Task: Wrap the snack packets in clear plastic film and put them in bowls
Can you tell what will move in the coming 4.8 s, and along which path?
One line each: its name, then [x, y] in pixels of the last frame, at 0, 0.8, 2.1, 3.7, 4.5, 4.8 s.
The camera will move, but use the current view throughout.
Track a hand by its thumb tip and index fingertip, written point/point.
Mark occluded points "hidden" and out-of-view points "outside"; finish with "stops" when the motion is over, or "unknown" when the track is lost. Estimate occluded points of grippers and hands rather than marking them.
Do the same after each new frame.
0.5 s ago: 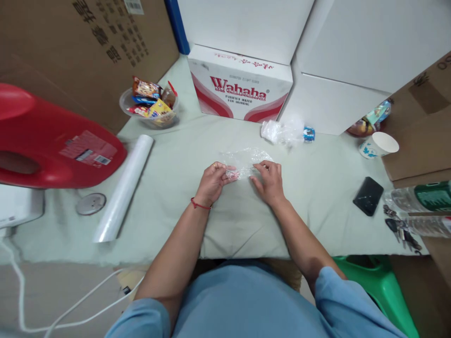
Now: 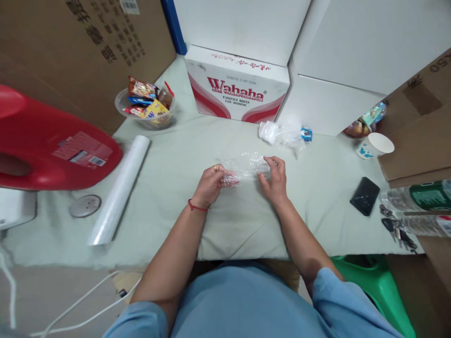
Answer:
clear plastic film sheet: [244, 168] [259, 166] [247, 167] [251, 181] [395, 321] hidden
left hand: [230, 171]/[223, 174] [221, 161]/[219, 168] [217, 163]/[216, 171] [228, 193]/[226, 180] [235, 195]/[237, 193] [232, 194]/[234, 192]
right hand: [259, 172]/[259, 160] [260, 170]/[265, 172] [288, 175]/[293, 174] [276, 201]/[278, 182] [351, 236]/[352, 240] [302, 154]/[307, 144]

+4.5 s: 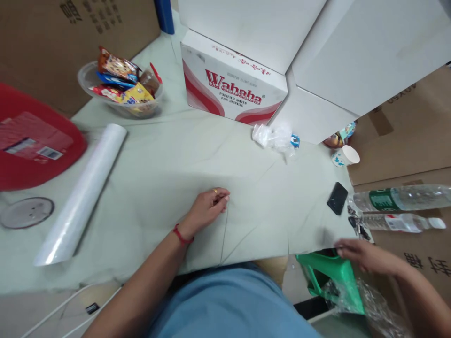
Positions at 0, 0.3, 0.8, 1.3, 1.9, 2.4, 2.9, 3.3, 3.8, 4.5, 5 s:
clear plastic film sheet: [281, 142] [281, 142] [271, 158] [232, 175] [232, 179] [230, 181] [236, 189] [233, 193] outside hidden hidden
clear plastic film sheet: hidden hidden hidden [287, 166] [287, 166] [287, 166] [287, 166] [287, 166] [287, 166] [276, 165] [225, 175]
left hand: [230, 198]/[231, 196] [227, 197]/[227, 195] [246, 188]/[247, 195] [235, 178]/[229, 180] [227, 174]/[226, 175] [217, 170]/[217, 172] [214, 166]/[208, 172] [210, 177]/[209, 184] [226, 171]/[229, 181] [224, 172]/[223, 185] [224, 175]/[220, 170]
right hand: [329, 235]/[328, 238] [292, 160]/[296, 151] [283, 172]/[283, 171] [245, 178]/[247, 173] [244, 185]/[243, 186] [254, 179]/[254, 179] [268, 169]/[263, 167] [250, 193]/[251, 187] [349, 328]/[348, 317] [282, 162]/[284, 165] [236, 173]/[239, 177]

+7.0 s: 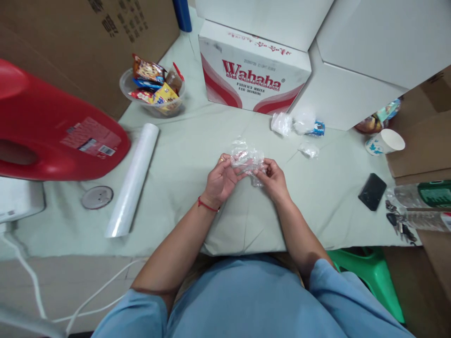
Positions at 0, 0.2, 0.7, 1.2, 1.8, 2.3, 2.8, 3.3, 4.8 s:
clear plastic film sheet: [247, 160] [251, 162] [256, 159] [251, 167] [243, 161] [250, 170] [256, 180] [239, 174] [247, 174]
clear plastic bowl: [153, 94] [153, 94] [153, 94] [153, 94] [153, 94] [153, 94] [153, 94] [153, 94] [192, 110]
left hand: [234, 160]/[229, 162] [221, 156]/[217, 160] [220, 158]/[216, 162] [232, 160]/[223, 154] [208, 154]/[193, 149] [264, 181]/[256, 183] [253, 184]/[251, 188] [205, 186]/[199, 186] [196, 127]/[198, 125]
right hand: [253, 171]/[258, 163] [275, 163]/[277, 162] [283, 169]/[280, 154] [279, 162]/[278, 156] [284, 159]/[285, 161] [252, 211]/[246, 212] [274, 167]/[280, 157] [275, 161]/[276, 168] [238, 213]/[233, 208]

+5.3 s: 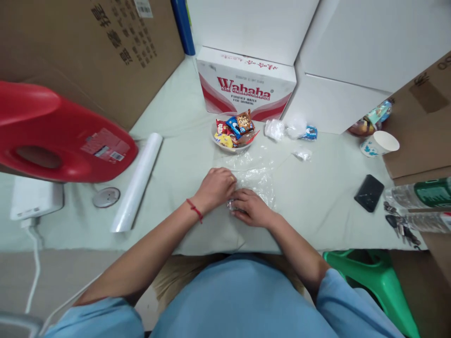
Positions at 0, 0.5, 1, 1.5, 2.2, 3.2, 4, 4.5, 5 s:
clear plastic film sheet: [252, 178] [252, 182] [250, 188] [245, 197] [243, 196] [248, 200] [248, 200] [244, 204] [244, 182]
brown snack packet with red ends: [246, 140] [246, 140] [246, 140] [246, 140] [246, 140] [255, 172] [243, 190] [247, 193] [247, 193]
left hand: [233, 183]/[234, 186] [201, 195]/[209, 199] [216, 193]/[220, 179] [209, 200]/[210, 206] [216, 194]/[220, 182] [224, 201]/[222, 183] [223, 200]/[221, 182] [215, 243]/[221, 222] [212, 177]/[212, 181]
right hand: [231, 213]/[227, 209] [241, 214]/[233, 198] [235, 227]/[224, 214] [230, 244]/[222, 224] [245, 231]/[236, 219] [264, 172]/[267, 173] [241, 200]/[234, 187] [271, 232]/[266, 223] [272, 183]/[270, 186]

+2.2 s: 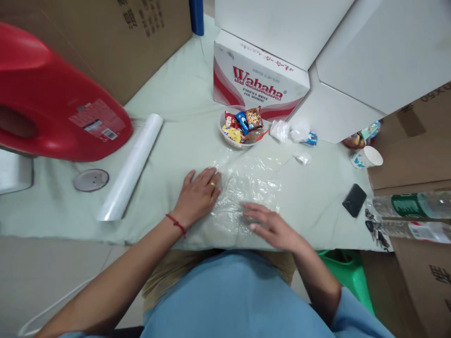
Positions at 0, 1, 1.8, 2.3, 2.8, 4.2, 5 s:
clear plastic film sheet: [247, 192] [251, 197] [251, 197] [246, 201] [249, 180] [240, 191] [266, 195]
brown snack packet with red ends: [254, 136] [262, 170] [244, 187] [248, 190] [248, 190] [249, 191] [257, 192]
left hand: [219, 188]/[223, 176] [226, 196]/[224, 178] [225, 195]/[224, 176] [215, 237]/[221, 217] [216, 170]/[214, 174] [201, 177]/[201, 172] [254, 205]/[259, 196]
right hand: [250, 228]/[240, 215] [273, 171]/[273, 172] [242, 196]/[236, 183] [270, 230]/[266, 221] [274, 183]/[271, 186] [253, 201]/[237, 195] [275, 196]/[272, 189]

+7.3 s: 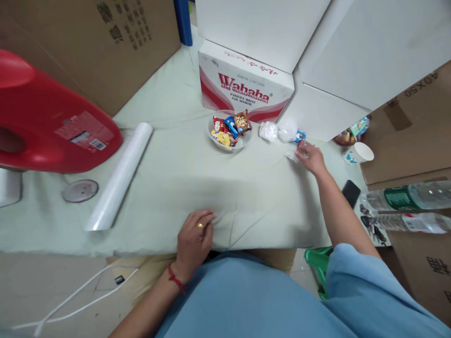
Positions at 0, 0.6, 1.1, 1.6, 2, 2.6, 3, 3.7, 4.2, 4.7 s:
clear plastic film sheet: [294, 156] [247, 172] [248, 167] [242, 168] [239, 166] [249, 200] [246, 205] [246, 197] [244, 185] [248, 194]
clear plastic bowl: [230, 134] [230, 134] [230, 134] [230, 134] [230, 134] [230, 134] [227, 123] [281, 154] [266, 167] [266, 167]
left hand: [210, 222]/[219, 218] [245, 176]/[244, 174] [231, 172]/[226, 168] [235, 170]/[229, 173] [229, 168]/[222, 168] [244, 200]/[241, 192] [244, 204]/[243, 195] [234, 174]/[232, 181] [230, 167]/[227, 178] [214, 176]/[212, 184]
right hand: [300, 152]/[301, 152] [250, 171]/[251, 171] [257, 172]/[257, 173] [246, 179]/[251, 165] [255, 173]/[254, 173] [244, 153]/[243, 145] [243, 126]/[248, 128] [302, 168]/[302, 168] [260, 195]/[270, 176] [277, 189]/[278, 192]

